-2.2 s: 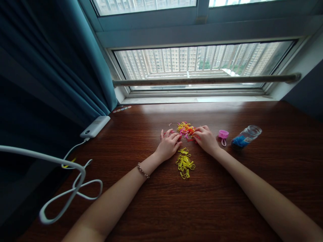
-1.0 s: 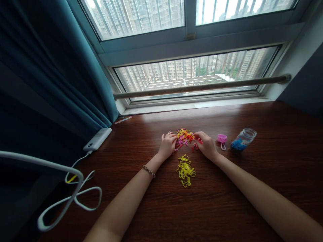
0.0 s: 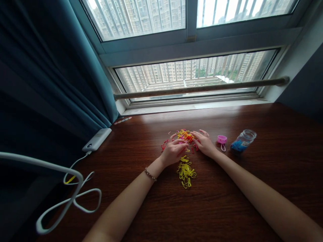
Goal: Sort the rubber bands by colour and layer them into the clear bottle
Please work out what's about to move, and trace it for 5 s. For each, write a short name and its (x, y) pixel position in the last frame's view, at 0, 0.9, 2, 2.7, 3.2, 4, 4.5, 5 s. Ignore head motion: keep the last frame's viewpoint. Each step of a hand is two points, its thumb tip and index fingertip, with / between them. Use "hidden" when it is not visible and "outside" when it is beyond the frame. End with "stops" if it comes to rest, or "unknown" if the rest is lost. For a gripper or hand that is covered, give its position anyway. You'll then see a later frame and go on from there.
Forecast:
yellow rubber band: hidden hidden (198, 135) (199, 132) (183, 157) hidden hidden hidden
yellow rubber band: hidden hidden hidden hidden hidden (191, 157) (194, 164) hidden
left hand: (185, 149)/(189, 146) (176, 141)/(178, 140) (181, 142)/(181, 141) (181, 143)/(183, 143) (173, 142)/(179, 142) (191, 157)/(191, 157) (194, 163)/(195, 164) (183, 148)/(183, 137)
right hand: (194, 138)/(191, 133) (197, 136)/(193, 135) (200, 134)/(200, 134) (201, 133)/(200, 133) (189, 156)/(186, 154) (203, 149)/(203, 149) (198, 151)/(196, 151) (192, 148)/(190, 150)

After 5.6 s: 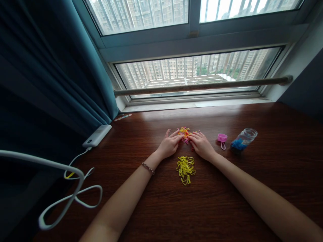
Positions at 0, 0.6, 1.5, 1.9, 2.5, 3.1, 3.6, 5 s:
yellow rubber band: hidden hidden hidden (192, 132) (188, 158) hidden hidden hidden
left hand: (177, 142)/(185, 136) (170, 135)/(174, 132) (174, 137)/(176, 135) (174, 136)/(173, 136) (173, 135)/(173, 134) (189, 152)/(187, 151) (184, 146)/(185, 146) (181, 141)/(181, 142)
right hand: (192, 142)/(187, 138) (181, 135)/(179, 129) (192, 138)/(188, 139) (194, 135)/(191, 135) (192, 158)/(187, 155) (189, 144)/(188, 145) (190, 139)/(188, 139) (189, 144)/(189, 144)

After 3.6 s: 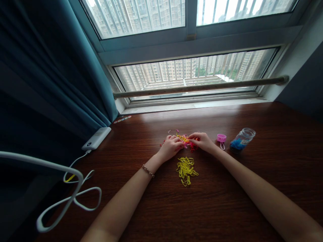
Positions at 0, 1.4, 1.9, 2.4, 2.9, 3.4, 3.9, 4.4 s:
yellow rubber band: hidden hidden hidden (188, 139) (186, 159) hidden hidden hidden
yellow rubber band: hidden hidden hidden hidden hidden hidden (188, 137) (186, 153)
left hand: (183, 147)/(185, 147) (180, 142)/(180, 143) (178, 139)/(178, 139) (176, 138)/(179, 134) (177, 138)/(177, 138) (174, 136)/(175, 136) (184, 146)/(184, 148) (178, 140)/(179, 134)
right hand: (189, 140)/(188, 139) (189, 145)/(188, 145) (191, 141)/(190, 141) (189, 140)/(188, 140) (187, 159)/(186, 158) (189, 146)/(189, 146) (190, 138)/(189, 138) (186, 150)/(187, 152)

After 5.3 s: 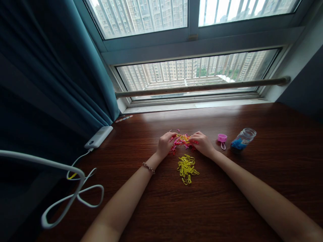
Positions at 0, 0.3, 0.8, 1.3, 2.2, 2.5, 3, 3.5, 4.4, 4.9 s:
yellow rubber band: hidden (191, 134) (184, 152) hidden hidden hidden hidden hidden hidden hidden
yellow rubber band: hidden hidden hidden hidden hidden (193, 134) (200, 156) stops
left hand: (178, 138)/(178, 136) (188, 152)/(188, 154) (174, 138)/(178, 136) (175, 140)/(180, 135) (176, 138)/(178, 138) (191, 157)/(193, 157) (177, 140)/(181, 138) (178, 141)/(180, 138) (177, 139)/(177, 139) (175, 135)/(174, 134)
right hand: (191, 141)/(188, 143) (193, 136)/(192, 136) (188, 150)/(185, 148) (190, 141)/(186, 141) (191, 139)/(188, 140) (195, 134)/(194, 134) (186, 145)/(185, 148) (189, 143)/(187, 144) (193, 136)/(192, 137) (184, 152)/(184, 153)

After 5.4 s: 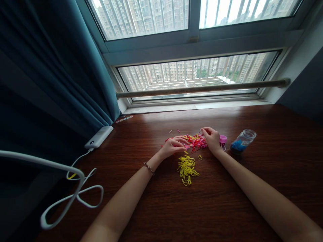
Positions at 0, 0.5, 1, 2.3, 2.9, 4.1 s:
yellow rubber band: hidden hidden hidden (195, 133) (195, 134) (192, 156)
left hand: (186, 147)/(187, 149) (177, 141)/(179, 137) (175, 139)/(178, 138) (192, 160)/(189, 155) (189, 153)/(188, 151) (183, 162)/(185, 162)
right hand: (202, 129)/(201, 131) (198, 135)/(195, 135) (195, 134)/(194, 134) (198, 133)/(197, 130) (198, 133)/(197, 130) (194, 157)/(193, 158)

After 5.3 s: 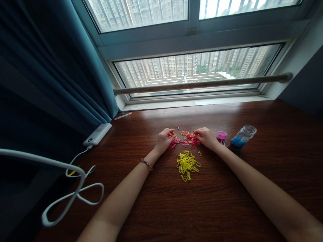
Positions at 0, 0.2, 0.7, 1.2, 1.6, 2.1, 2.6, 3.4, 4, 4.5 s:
yellow rubber band: hidden hidden hidden hidden hidden (198, 130) (190, 146) hidden hidden hidden
yellow rubber band: hidden hidden hidden hidden hidden hidden hidden hidden (190, 132) (190, 143)
left hand: (174, 136)/(176, 132) (175, 135)/(176, 133) (174, 133)/(174, 133) (183, 141)/(182, 143) (182, 140)/(181, 143) (178, 138)/(180, 136) (173, 135)/(175, 135) (186, 145)/(188, 145) (181, 141)/(184, 138) (181, 141)/(185, 137)
right hand: (196, 135)/(193, 135) (197, 133)/(193, 131) (194, 135)/(191, 131) (193, 135)/(192, 135) (199, 134)/(197, 132) (199, 131)/(198, 131) (192, 144)/(190, 144) (194, 133)/(189, 133) (193, 133)/(192, 131) (192, 142)/(191, 142)

